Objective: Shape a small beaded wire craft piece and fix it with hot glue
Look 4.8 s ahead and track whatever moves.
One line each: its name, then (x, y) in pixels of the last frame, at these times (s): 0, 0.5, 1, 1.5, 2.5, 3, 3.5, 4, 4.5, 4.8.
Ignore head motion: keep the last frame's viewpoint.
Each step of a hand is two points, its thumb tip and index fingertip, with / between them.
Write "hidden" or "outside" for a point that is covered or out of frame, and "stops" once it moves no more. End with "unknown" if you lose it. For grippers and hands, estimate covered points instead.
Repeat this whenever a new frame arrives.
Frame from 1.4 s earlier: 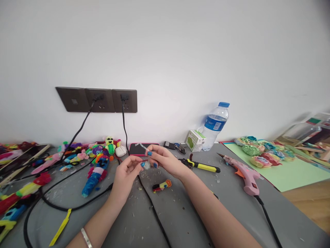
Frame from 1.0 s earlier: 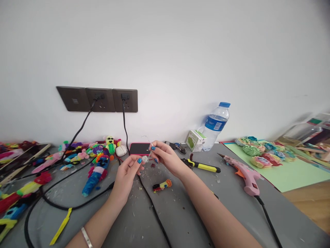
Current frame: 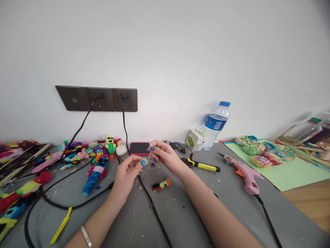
left hand: (144, 161)/(143, 162) (147, 161)/(144, 163) (147, 162)/(143, 166) (145, 159)/(141, 164) (140, 158)/(141, 159) (149, 167)/(147, 169) (148, 165)/(147, 166) (147, 166)/(147, 166) (145, 162)/(143, 162) (142, 159)/(142, 159)
right hand: (150, 147)/(151, 151) (152, 145)/(153, 149) (153, 145)/(153, 149) (153, 143)/(154, 148) (153, 145)/(154, 149) (152, 146)/(151, 151) (152, 146)/(154, 151) (153, 148)/(154, 152) (177, 137)/(176, 139) (242, 166)/(262, 180)

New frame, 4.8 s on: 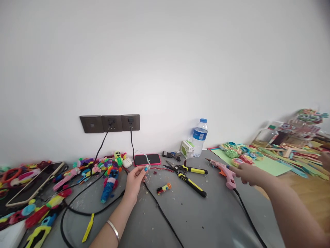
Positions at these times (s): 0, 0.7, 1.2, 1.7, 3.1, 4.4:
pink hot glue gun: (226, 172) (215, 157) (177, 167) stops
right hand: (223, 168)/(235, 176) (206, 168)/(211, 174) (175, 176)/(174, 184) (173, 176)/(183, 191) stops

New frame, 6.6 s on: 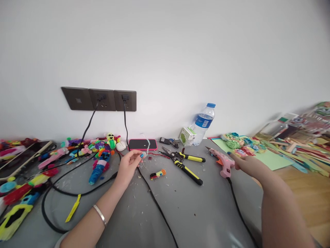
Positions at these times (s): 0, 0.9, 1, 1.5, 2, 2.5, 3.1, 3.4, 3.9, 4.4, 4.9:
small pale coiled wire craft piece: (145, 154) (151, 159) (152, 160) (154, 163) (155, 165) (156, 168) (154, 157) (152, 159) (152, 162) (152, 162) (154, 164)
left hand: (143, 155)/(143, 154) (148, 159)/(147, 159) (148, 160)/(148, 160) (150, 162)/(150, 162) (151, 164)/(152, 165) (152, 167)/(153, 167) (147, 156)/(147, 153) (148, 159)/(148, 157) (150, 161)/(149, 160) (150, 160)/(148, 160) (151, 163)/(151, 164)
right hand: (227, 152)/(239, 167) (161, 156)/(162, 158) (161, 156)/(161, 158) (163, 156)/(162, 159) (162, 158)/(161, 160) (160, 160)/(160, 161) (163, 156)/(163, 157) (162, 157)/(162, 158) stops

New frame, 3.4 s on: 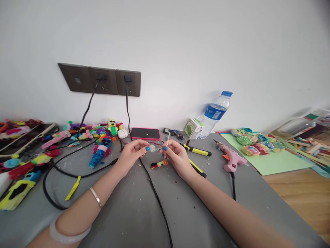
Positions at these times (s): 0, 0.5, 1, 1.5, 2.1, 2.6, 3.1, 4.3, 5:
small pale coiled wire craft piece: (153, 147) (153, 151) (153, 151) (155, 154) (156, 158) (157, 162) (156, 165) stops
left hand: (149, 148)/(149, 146) (150, 149)/(150, 149) (151, 149)/(149, 148) (151, 152)/(151, 153) (153, 156)/(153, 157) (154, 159)/(154, 161) (154, 164)/(155, 165) stops
right hand: (164, 146)/(163, 148) (162, 148)/(161, 150) (163, 147)/(162, 149) (162, 147)/(162, 149) (162, 149)/(160, 150) (159, 154)/(157, 154) (158, 159)/(154, 157) stops

